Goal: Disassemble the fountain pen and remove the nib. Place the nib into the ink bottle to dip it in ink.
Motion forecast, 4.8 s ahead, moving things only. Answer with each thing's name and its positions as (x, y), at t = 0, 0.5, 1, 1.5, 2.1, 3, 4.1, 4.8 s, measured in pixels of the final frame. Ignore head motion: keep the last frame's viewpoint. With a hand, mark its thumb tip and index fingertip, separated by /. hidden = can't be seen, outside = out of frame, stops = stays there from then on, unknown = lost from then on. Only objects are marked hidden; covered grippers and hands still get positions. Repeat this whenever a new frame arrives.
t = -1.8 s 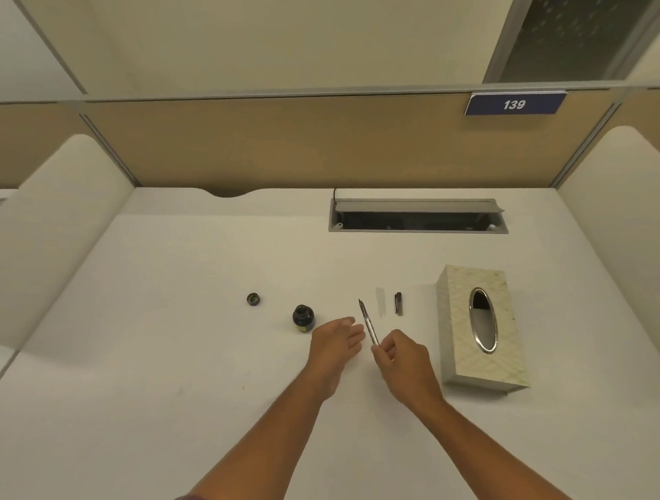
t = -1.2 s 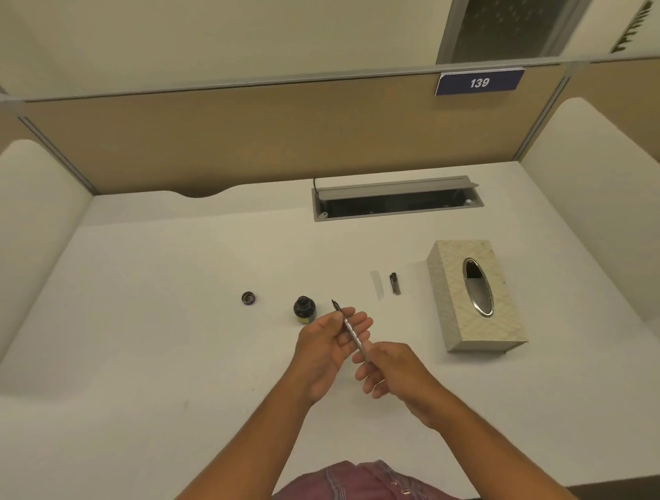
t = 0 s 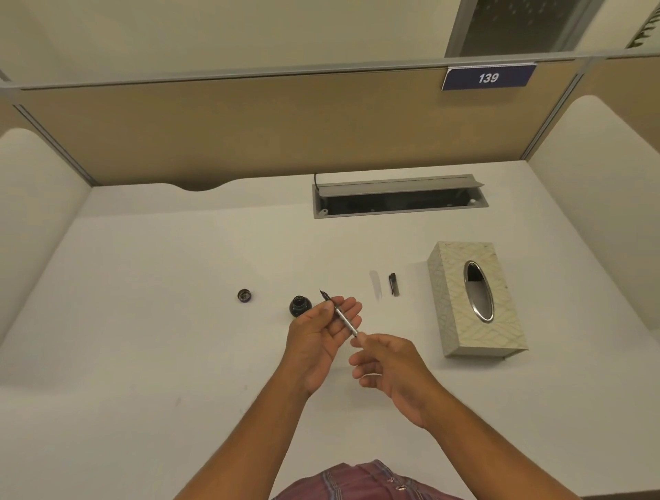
black pen nib section with red converter: (328, 299) (325, 298) (328, 298) (329, 297) (328, 293) (329, 294) (316, 294) (322, 314)
silver patterned pen barrel: (346, 323) (345, 322) (351, 328) (353, 329) (350, 326) (349, 322) (346, 332) (378, 296)
left hand: (331, 306)/(344, 303) (327, 305)/(342, 302) (330, 304)/(344, 303) (332, 305)/(347, 303) (330, 301)/(346, 299) (331, 302)/(346, 300) (311, 293)/(326, 287) (313, 307)/(327, 303)
right hand: (359, 333)/(350, 348) (360, 332)/(350, 349) (365, 329)/(346, 355) (367, 329)/(345, 361) (362, 330)/(346, 353) (360, 331)/(351, 346) (357, 345)/(356, 347) (382, 309)/(383, 315)

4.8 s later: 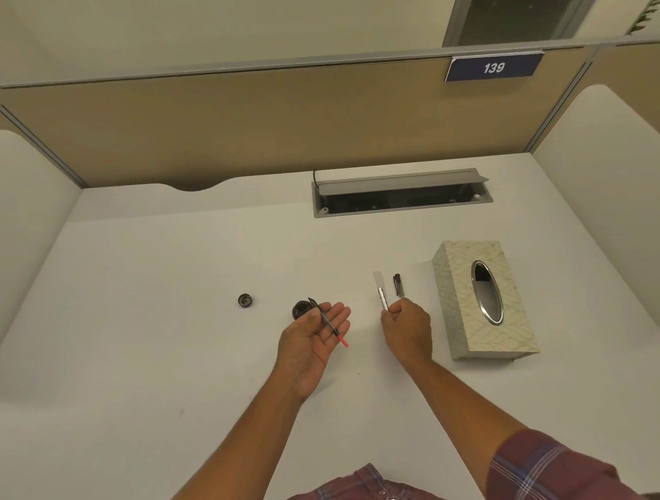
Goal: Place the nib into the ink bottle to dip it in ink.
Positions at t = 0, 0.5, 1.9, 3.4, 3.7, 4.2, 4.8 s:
black pen nib section with red converter: (327, 321) (326, 321) (320, 323) (301, 300) (303, 297) stops
silver patterned pen barrel: (384, 299) (383, 307) (377, 321) stops
left hand: (317, 313)/(332, 309) (317, 313)/(332, 309) (309, 316)/(325, 311) (304, 306)/(305, 296) (303, 303)/(304, 295) (296, 302)/(307, 296) (296, 304)/(307, 302)
right hand: (388, 312)/(389, 318) (385, 314)/(391, 317) (344, 339)/(335, 361) (305, 282)/(310, 284) (301, 280)/(304, 283) (299, 275)/(299, 278) (299, 275)/(296, 277)

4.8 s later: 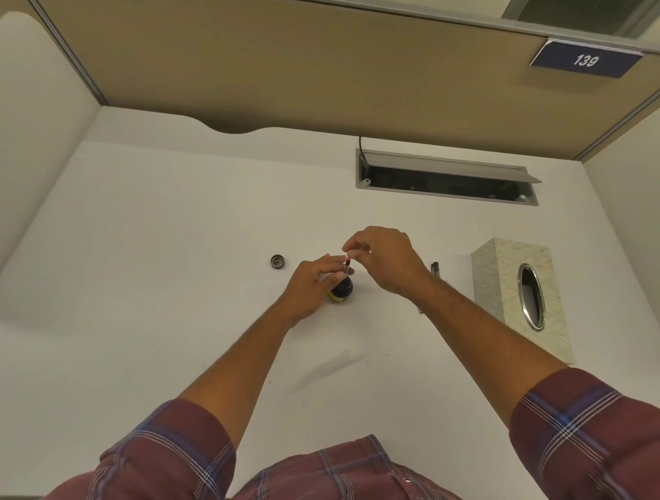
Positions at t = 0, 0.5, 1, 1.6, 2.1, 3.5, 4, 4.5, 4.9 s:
right hand: (351, 246)/(345, 248) (351, 247)/(350, 252) (351, 249)/(352, 251) (346, 252)/(356, 257) (347, 251)/(359, 259) (352, 259)/(364, 267) (351, 257)/(367, 268) (350, 258)/(369, 271) (355, 264)/(368, 272)

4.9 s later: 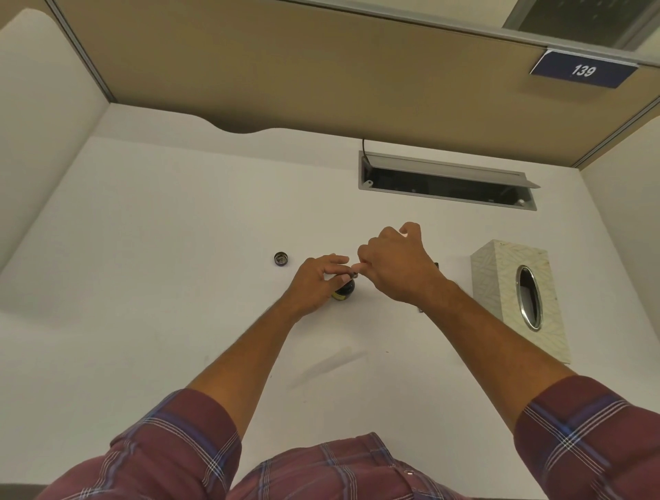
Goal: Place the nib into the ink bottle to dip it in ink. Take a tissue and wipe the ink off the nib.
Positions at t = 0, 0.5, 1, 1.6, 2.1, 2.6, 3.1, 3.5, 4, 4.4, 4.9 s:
black pen nib section with red converter: (354, 274) (351, 275) (360, 283) (367, 297) (375, 308) (397, 301) (506, 305) (590, 315) (611, 321) (599, 320) (601, 321)
left hand: (343, 277)/(350, 270) (330, 266)/(332, 252) (340, 301)/(353, 305) (359, 291)/(370, 298) (362, 298)/(371, 304) (402, 302)/(403, 310) (470, 298)/(480, 299) (535, 303)/(532, 300) (514, 303)/(509, 303) (510, 305)/(505, 298) (508, 307)/(507, 299)
right hand: (358, 261)/(370, 269) (355, 264)/(367, 267) (370, 281)/(372, 288) (383, 306)/(380, 308) (382, 311)/(385, 313) (408, 321)/(408, 325) (505, 327)/(507, 333) (581, 337)/(586, 344) (606, 339)/(608, 345) (596, 339)/(597, 344) (597, 339)/(599, 346)

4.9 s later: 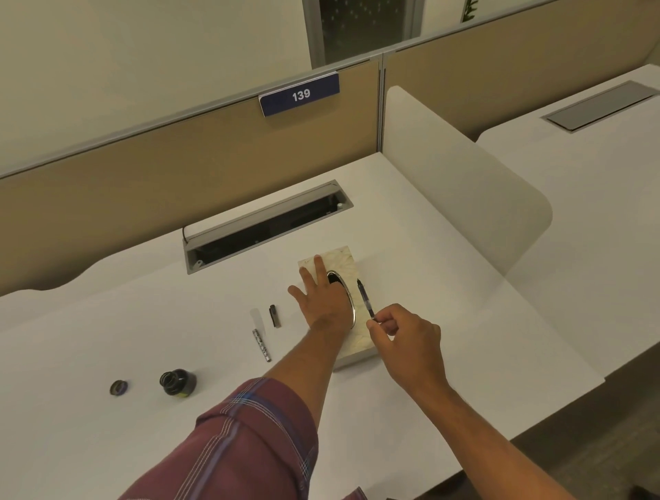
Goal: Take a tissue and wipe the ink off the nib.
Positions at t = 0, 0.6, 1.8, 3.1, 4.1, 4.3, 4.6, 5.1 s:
black pen nib section with red converter: (366, 300) (369, 299) (303, 296) (155, 387) (173, 401) (164, 395) (160, 391) (175, 384)
white tissue: hidden hidden (265, 291) (166, 357) (166, 367) (164, 365) (176, 361) (167, 373)
left hand: (340, 313)/(338, 306) (339, 302)/(334, 295) (253, 308)/(263, 293) (152, 364)/(164, 354) (157, 374)/(167, 368) (156, 371)/(157, 374) (164, 364)/(154, 349) (153, 363)/(149, 379)
right hand: (370, 318)/(375, 323) (374, 319)/(378, 324) (313, 319)/(315, 321) (170, 408)/(176, 408) (182, 404)/(181, 418) (183, 407)/(183, 420) (171, 405)/(175, 408) (183, 391)/(191, 398)

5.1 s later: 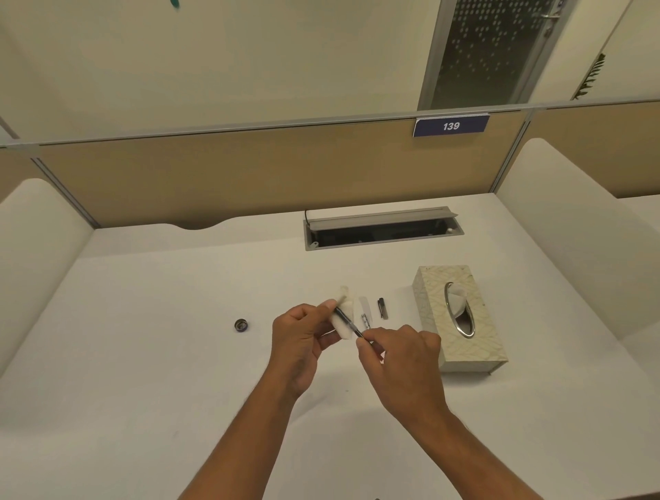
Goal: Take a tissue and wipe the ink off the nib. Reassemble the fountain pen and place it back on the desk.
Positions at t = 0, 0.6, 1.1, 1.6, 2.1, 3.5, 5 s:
black pen nib section with red converter: (353, 326) (365, 334) (357, 322) (356, 329) (353, 346) (339, 330) (319, 315)
silver patterned pen barrel: (366, 322) (366, 322) (366, 322) (366, 322) (366, 322) (366, 322) (356, 343)
white tissue: (342, 315) (349, 316) (336, 321) (343, 319) (334, 322) (338, 337) (320, 321)
left hand: (334, 304)/(328, 316) (337, 309)/(342, 305) (329, 323)/(331, 306) (324, 315)/(321, 287) (327, 318)/(320, 306) (331, 319)/(345, 323) (308, 307)/(324, 308)
right hand: (362, 333)/(360, 342) (369, 332)/(367, 336) (368, 333)/(365, 336) (366, 333)/(364, 339) (362, 346)/(362, 354) (381, 330)/(376, 336) (364, 354)/(367, 354)

